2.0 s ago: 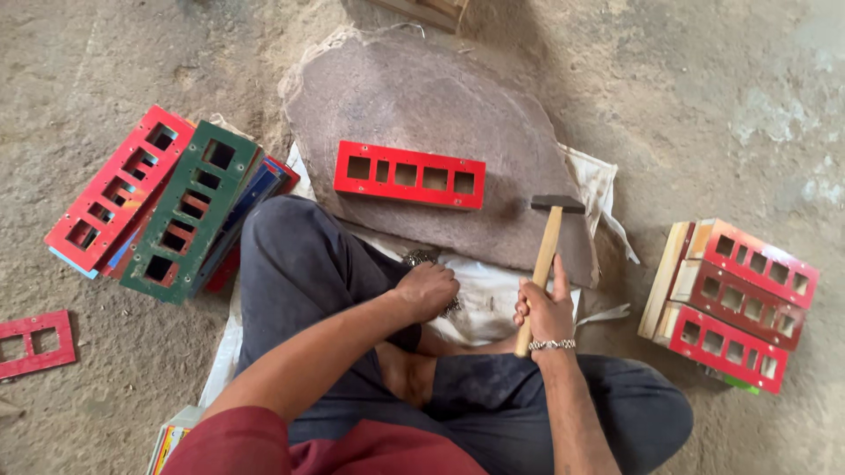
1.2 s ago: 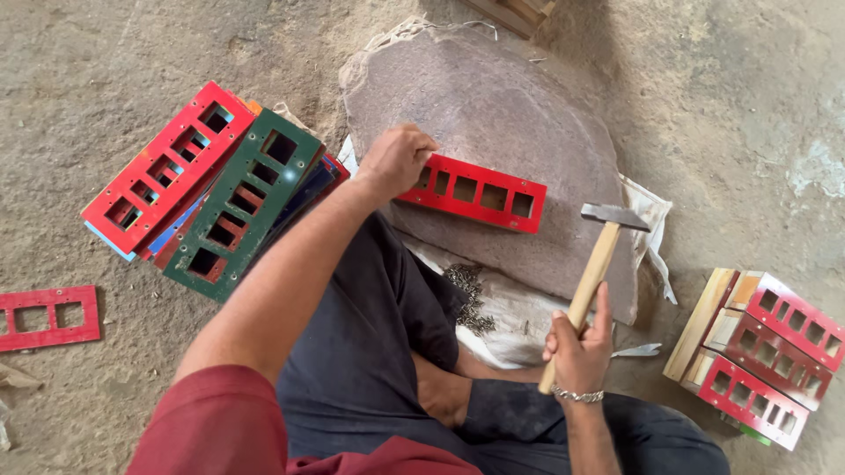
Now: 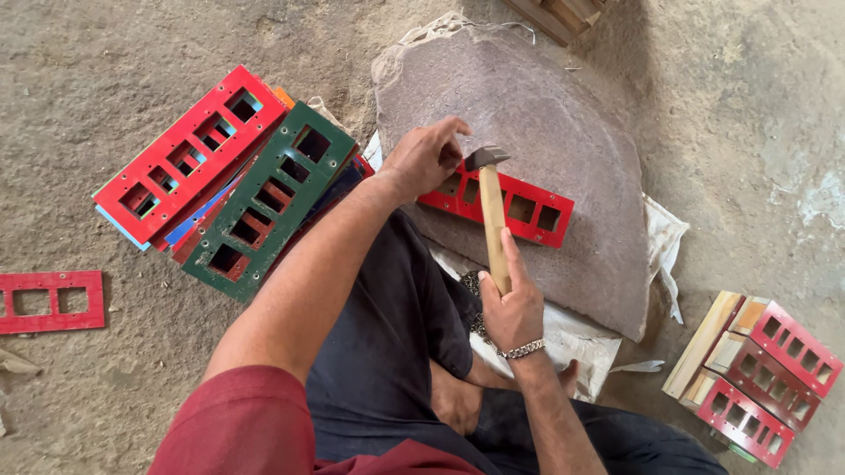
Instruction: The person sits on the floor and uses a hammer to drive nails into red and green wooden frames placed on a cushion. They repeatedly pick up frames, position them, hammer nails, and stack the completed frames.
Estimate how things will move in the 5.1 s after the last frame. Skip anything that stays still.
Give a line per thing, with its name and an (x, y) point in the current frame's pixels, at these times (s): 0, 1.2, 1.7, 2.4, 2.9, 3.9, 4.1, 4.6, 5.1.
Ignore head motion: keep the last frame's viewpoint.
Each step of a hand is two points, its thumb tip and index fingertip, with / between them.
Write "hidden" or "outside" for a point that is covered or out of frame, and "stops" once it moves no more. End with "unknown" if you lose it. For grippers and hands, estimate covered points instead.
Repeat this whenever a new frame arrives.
wooden-handled hammer: (494, 218) (722, 301) (526, 168) (582, 275) (523, 263) (488, 211) (489, 210) (473, 208) (473, 213)
red-faced wooden box: (502, 201) (502, 201) (502, 201) (498, 204) (556, 197) (750, 379) (736, 372) (767, 389) (779, 395)
left hand: (454, 163)/(466, 135) (443, 145)/(453, 113) (441, 149)/(450, 123) (462, 190)/(472, 149) (490, 210)/(504, 162) (637, 429)/(674, 371) (644, 446)/(666, 377) (667, 442)/(696, 402) (682, 447)/(725, 402)
right hand: (482, 274)/(509, 226) (645, 292)/(729, 272) (504, 263)/(543, 229) (553, 321)/(592, 284) (496, 274)/(527, 265) (456, 235)/(475, 224) (458, 230)/(476, 221) (441, 228)/(466, 217) (443, 237)/(453, 229)

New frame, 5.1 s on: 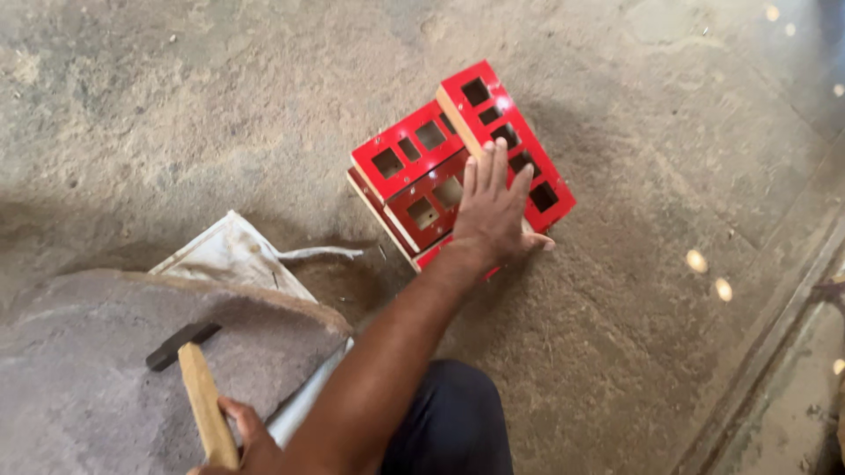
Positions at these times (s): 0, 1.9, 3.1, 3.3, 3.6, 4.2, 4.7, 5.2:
wooden-handled hammer: (205, 402) (246, 398) (272, 389) (255, 418) outside (289, 382) (254, 442) outside
red-faced wooden box: (506, 145) (511, 162) stops
open wooden box: hidden hidden outside outside outside outside (97, 441) (123, 406)
left hand: (550, 243)/(524, 167) outside (133, 406)/(107, 390) (141, 409)/(100, 385) (140, 399)/(104, 379) (146, 408)/(60, 385) (173, 388)/(135, 387) (200, 370)/(162, 366)
right hand: outside/(222, 423) (271, 384)/(280, 375) (323, 328)/(324, 321) (321, 348)/(328, 327) (277, 381)/(287, 339) (338, 340)/(348, 319) (331, 361)/(338, 340) (268, 428)/(262, 396)

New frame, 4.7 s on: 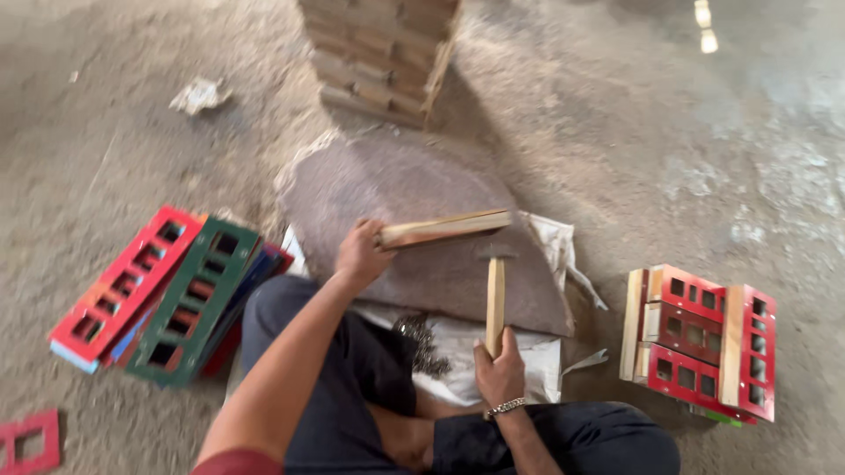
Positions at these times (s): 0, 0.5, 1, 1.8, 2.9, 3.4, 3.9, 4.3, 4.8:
wooden-handled hammer: (495, 310) (424, 280) (537, 294) (520, 301) (523, 316) stops
open wooden box: (442, 228) (453, 230) (439, 244) (424, 241) stops
green panel with cutouts: (195, 300) (195, 300) (195, 300) (189, 264) (453, 346) (452, 329) (465, 331) (466, 323) (444, 300)
clear plastic film: hidden hidden hidden hidden (485, 301) (471, 344) (463, 341) (449, 358) (460, 427)
left hand: (394, 250)/(383, 229) (410, 258)/(399, 235) (402, 264)/(392, 259) (228, 279)/(176, 257) (422, 340)/(448, 347) (428, 327)/(455, 328) (444, 339)/(464, 329) (424, 311)/(460, 310) (399, 289)/(447, 289)
right hand: (477, 337)/(492, 332) (438, 322)/(453, 304) (514, 328)/(524, 319) (492, 321)/(496, 323) (496, 318)/(504, 316) (482, 377)/(484, 374) (454, 360)/(468, 373) (444, 412)/(457, 427) (468, 394)/(485, 429)

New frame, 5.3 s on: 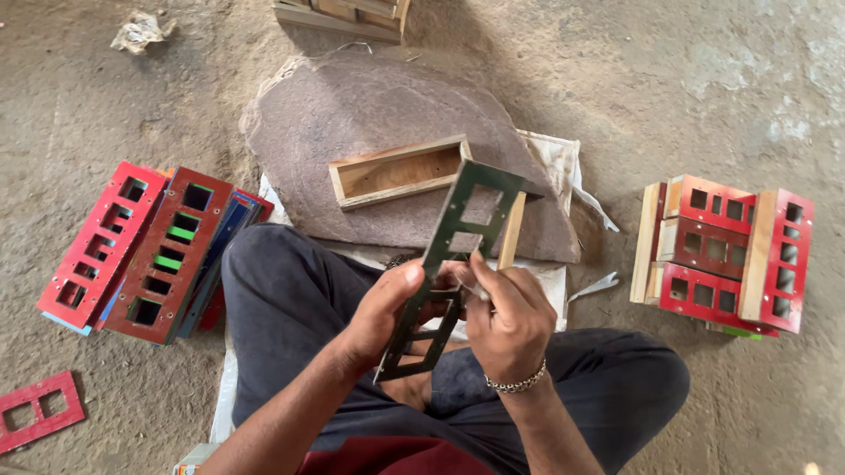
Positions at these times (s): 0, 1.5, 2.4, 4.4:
green panel with cutouts: (446, 270) (461, 268) (428, 232) (511, 206)
clear plastic film: (470, 282) (487, 296) (484, 323) hidden
left hand: (414, 266)/(461, 269) (426, 263)/(475, 267) (389, 221)/(452, 223) (493, 218)/(507, 224)
right hand: (478, 279)/(477, 254) (494, 299)/(488, 294) (465, 324)/(478, 308) unknown

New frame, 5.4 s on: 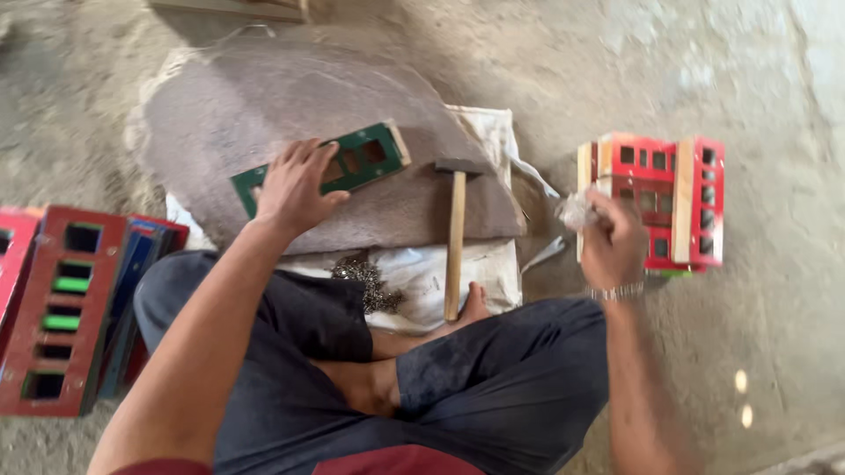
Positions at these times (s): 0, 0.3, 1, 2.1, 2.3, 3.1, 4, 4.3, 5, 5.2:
open wooden box: (341, 172) (341, 172) (341, 172) (308, 184) (310, 181) (314, 172) stops
green panel with cutouts: (321, 170) (324, 169) (322, 172) (311, 186) (318, 186) (318, 168) stops
clear plastic film: (574, 211) (606, 182) (574, 212) stops
left hand: (347, 197)/(333, 144) (313, 209)/(288, 156) (305, 199)/(253, 170) (312, 213)/(237, 186) (312, 230)/(238, 181) (304, 223)/(250, 160) (384, 288)/(382, 283) (374, 291)/(377, 286) (362, 202)/(362, 199) (361, 157)/(362, 150)
right hand: (595, 222)/(594, 198) (616, 181)/(623, 179) (579, 199)/(581, 184) (416, 212)/(427, 153) (409, 221)/(423, 153) (419, 208)/(444, 132) (459, 265)/(481, 217) (443, 270)/(473, 219) (432, 275)/(463, 223) (432, 278)/(461, 227)

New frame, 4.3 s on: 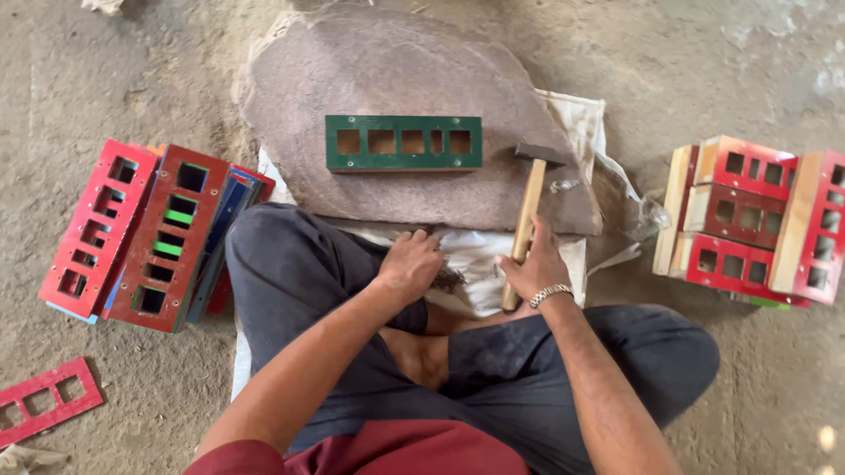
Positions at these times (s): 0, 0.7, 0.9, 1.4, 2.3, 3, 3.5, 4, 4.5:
wooden-handled hammer: (527, 214) (531, 210) (532, 205) (532, 203) (515, 168) (497, 153) (496, 155) (501, 149) (494, 155)
left hand: (427, 269)/(431, 264) (430, 179)/(430, 176) (436, 135)/(438, 128) (441, 132)/(442, 124) (458, 140)/(461, 137) (456, 140)/(450, 91) (455, 140)/(447, 90) stops
right hand: (500, 259)/(538, 212) (488, 262)/(528, 214) (488, 265)/(525, 218) (487, 274)/(527, 227) (496, 248)/(510, 226) (493, 232)/(516, 196) stops

